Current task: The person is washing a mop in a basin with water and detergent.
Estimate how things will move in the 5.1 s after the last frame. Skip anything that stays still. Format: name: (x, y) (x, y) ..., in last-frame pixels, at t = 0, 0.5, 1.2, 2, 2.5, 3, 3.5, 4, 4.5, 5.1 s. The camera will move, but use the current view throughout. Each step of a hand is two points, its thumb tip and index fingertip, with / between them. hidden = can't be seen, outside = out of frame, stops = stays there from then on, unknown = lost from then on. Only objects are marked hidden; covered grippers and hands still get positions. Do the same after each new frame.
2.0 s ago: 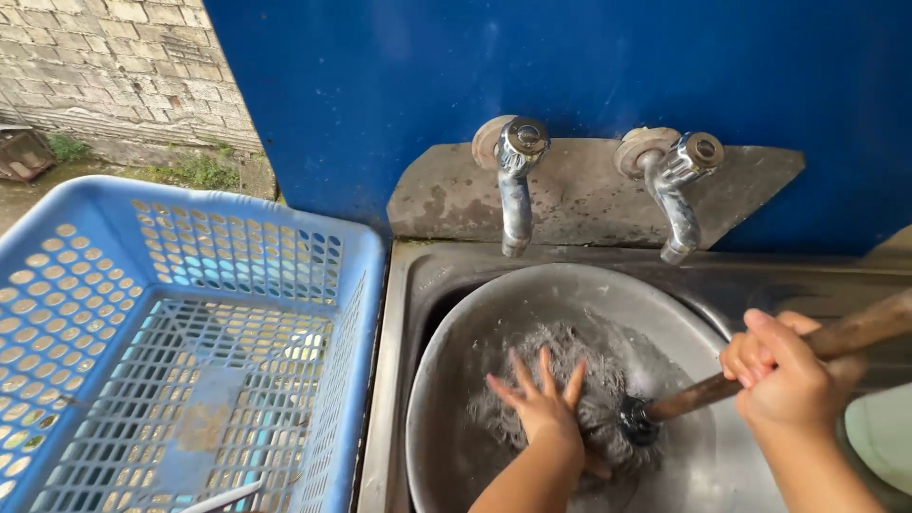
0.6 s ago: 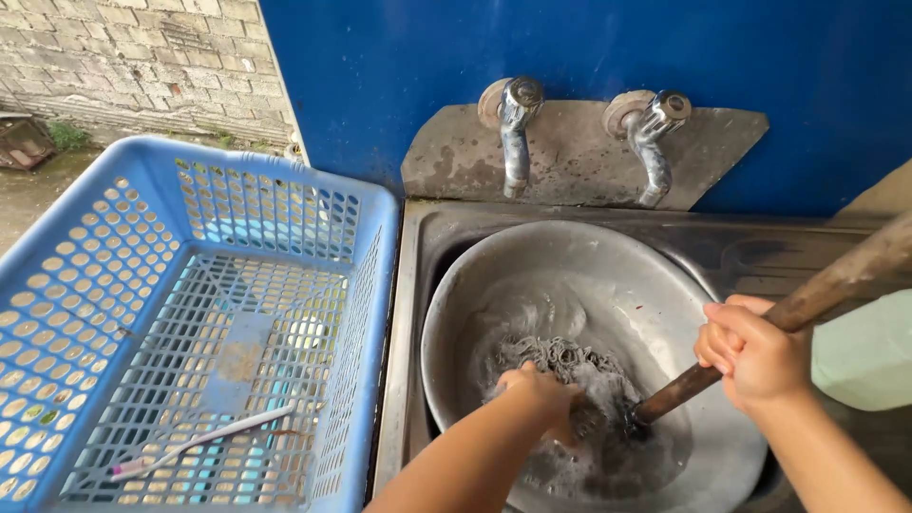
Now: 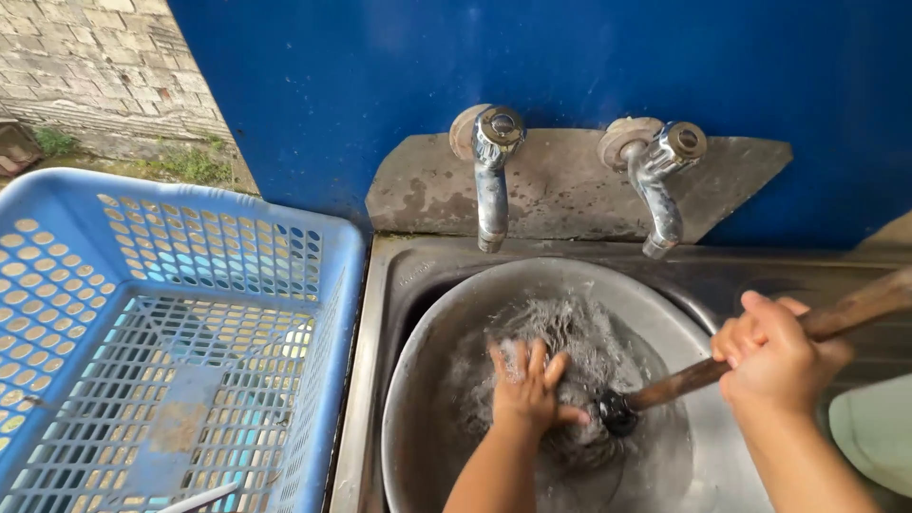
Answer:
string mop with wooden handle: (638, 400) (636, 395) (685, 485) (667, 441) (655, 410) (666, 451) outside (645, 433) (635, 405) (656, 496)
left hand: (589, 424)/(563, 353) (584, 400)/(578, 334) (546, 435)/(517, 403) (612, 443)/(595, 380) (590, 384)/(610, 342) (585, 434)/(594, 387) outside/(574, 463) (578, 429)/(566, 363) (575, 386)/(575, 328) (553, 467)/(587, 421)
right hand: (754, 300)/(781, 347) (714, 298)/(739, 339) (759, 406)/(805, 461) (749, 348)/(782, 402) (748, 317)/(776, 359) (753, 357)/(794, 401) (799, 404)/(854, 460) (739, 314)/(770, 357) (737, 317)/(766, 361) (758, 406)/(805, 461)

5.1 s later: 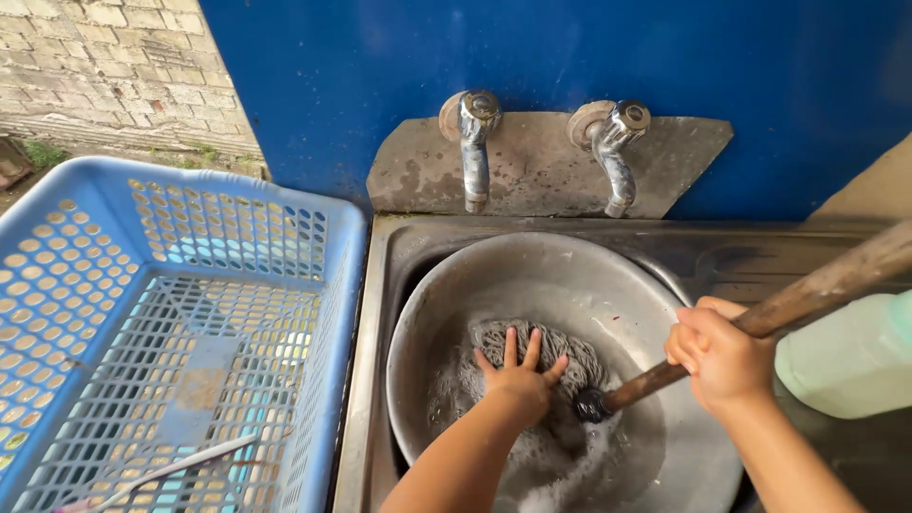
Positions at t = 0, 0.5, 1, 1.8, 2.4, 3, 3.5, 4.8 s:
string mop with wooden handle: (618, 398) (642, 429) (603, 348) (604, 376) (623, 420) (609, 360) (603, 359) (611, 396)
left hand: (538, 393)/(566, 356) (587, 427)/(574, 396) (573, 340)/(568, 308) (548, 359)/(557, 323) (565, 433)/(559, 382) (580, 346)/(570, 310) (569, 339)/(568, 298) (579, 389)/(563, 355)
right hand: (689, 310)/(721, 344) (710, 317)/(745, 362) (656, 243)/(676, 272) (669, 285)/(694, 314) (680, 315)/(710, 347) (684, 267)/(709, 299) (681, 277)/(706, 307) (674, 299)/(699, 332)

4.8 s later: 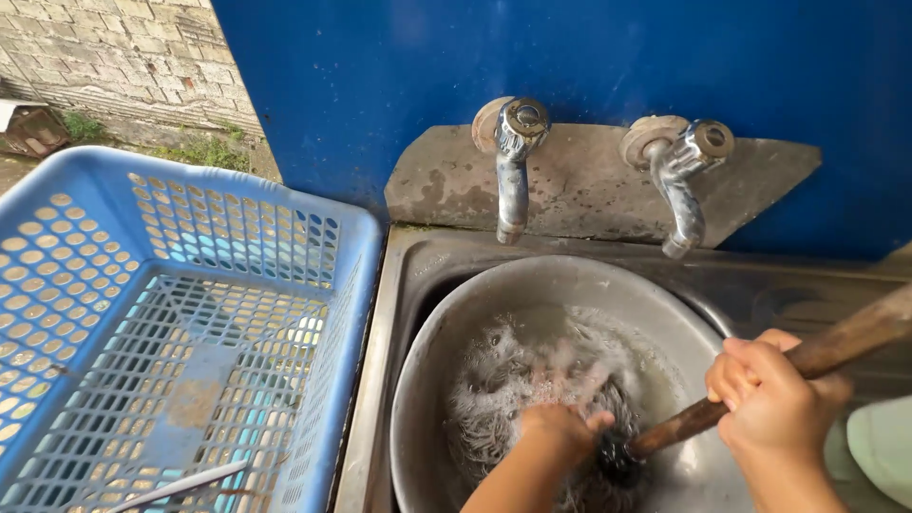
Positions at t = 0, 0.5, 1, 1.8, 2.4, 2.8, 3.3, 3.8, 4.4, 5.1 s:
string mop with wooden handle: (648, 442) (634, 402) (647, 443) outside (646, 398) (653, 421) (677, 500) (672, 512) (651, 416) (659, 439)
left hand: (608, 423)/(590, 381) (604, 366)/(588, 313) (593, 457)/(592, 393) outside/(557, 418) (602, 463)/(584, 337) (582, 480)/(577, 368) outside/(570, 464) outside/(575, 427) (571, 456)/(590, 342) (592, 483)/(542, 417)
right hand: (738, 340)/(771, 385) (720, 310)/(745, 347) (747, 373)/(784, 419) (812, 411)/(861, 474) (720, 305)/(745, 345) (710, 328)/(745, 368) (724, 400)/(775, 445) (767, 405)/(808, 467) (745, 316)/(772, 361) (720, 374)/(754, 426)

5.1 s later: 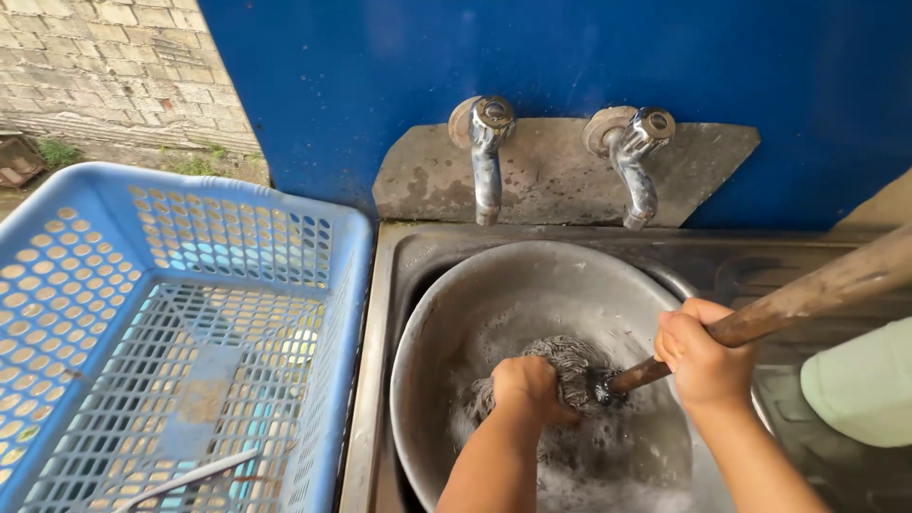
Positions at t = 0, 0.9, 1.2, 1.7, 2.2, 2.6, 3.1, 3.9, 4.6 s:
string mop with wooden handle: (628, 379) (636, 410) (625, 420) (619, 393) (609, 382) (608, 393) (609, 379) (616, 360) (620, 383)
left hand: (579, 428)/(533, 380) (600, 422)/(602, 387) (597, 383)/(583, 341) (573, 327)/(550, 339) (582, 403)/(563, 364) (567, 342)/(564, 308) (551, 383)/(559, 330) (566, 361)/(555, 347) (578, 371)/(573, 336)
right hand: (668, 314)/(693, 349) (670, 337)/(698, 371) (701, 348)/(725, 390) (705, 326)/(726, 368) (667, 302)/(692, 338) (741, 328)/(732, 349) (689, 287)/(714, 324) (655, 290)/(674, 323) (690, 310)/(716, 345)

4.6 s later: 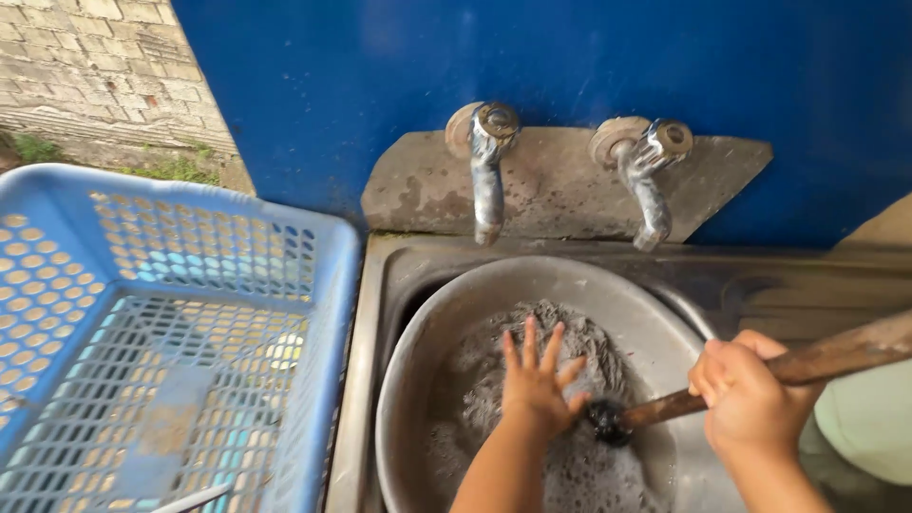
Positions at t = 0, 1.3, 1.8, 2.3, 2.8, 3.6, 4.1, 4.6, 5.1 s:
string mop with wooden handle: (637, 416) (780, 328) (809, 300) (787, 374) outside (654, 502) (710, 488) (757, 443) (755, 419)
left hand: (589, 398)/(583, 358) (565, 432)/(644, 462) (513, 349)/(577, 314) (511, 321)/(561, 317) (635, 400)/(628, 377) (632, 409)/(627, 379) (696, 403)/(684, 396) (746, 389)/(715, 365) (764, 365)/(712, 308)
right hand: (720, 345)/(750, 386) outside/(859, 395) (641, 351)/(599, 307) outside outside (837, 435)/(814, 406) (697, 443)/(713, 338) (717, 443)/(677, 315) (716, 410)/(711, 280)

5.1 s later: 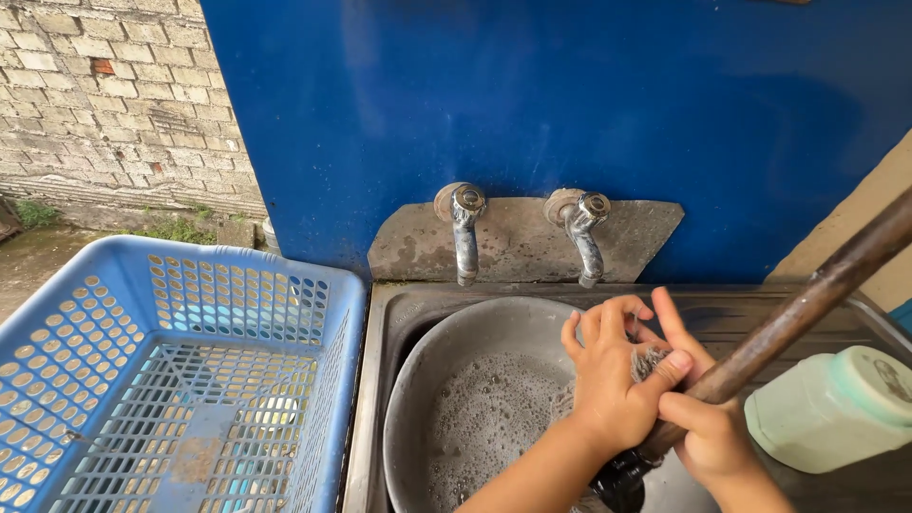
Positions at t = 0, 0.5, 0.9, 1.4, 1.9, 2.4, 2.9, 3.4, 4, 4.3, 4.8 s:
string mop with wooden handle: (691, 406) (694, 403) (689, 399) (690, 421) (692, 432) (697, 436) (682, 420) (687, 424) (688, 436) (700, 437) (694, 444)
left hand: (688, 361)/(653, 324) (688, 358)/(677, 352) (696, 347)/(657, 280) (698, 345)/(612, 258) (608, 332)/(665, 379) (631, 346)/(645, 366) (584, 372)/(659, 380) (597, 382)/(635, 371) (429, 414)/(424, 400) (425, 423)/(403, 402) (439, 438)/(420, 371)
right hand: (664, 402)/(656, 305) (670, 395)/(674, 288) (676, 388)/(649, 312) (684, 385)/(670, 355) (711, 402)/(714, 401) (705, 405)/(704, 394) (697, 391)/(709, 398) (703, 397)/(708, 394) (720, 398)/(720, 402) (731, 394)/(733, 401) (721, 401)/(727, 409)

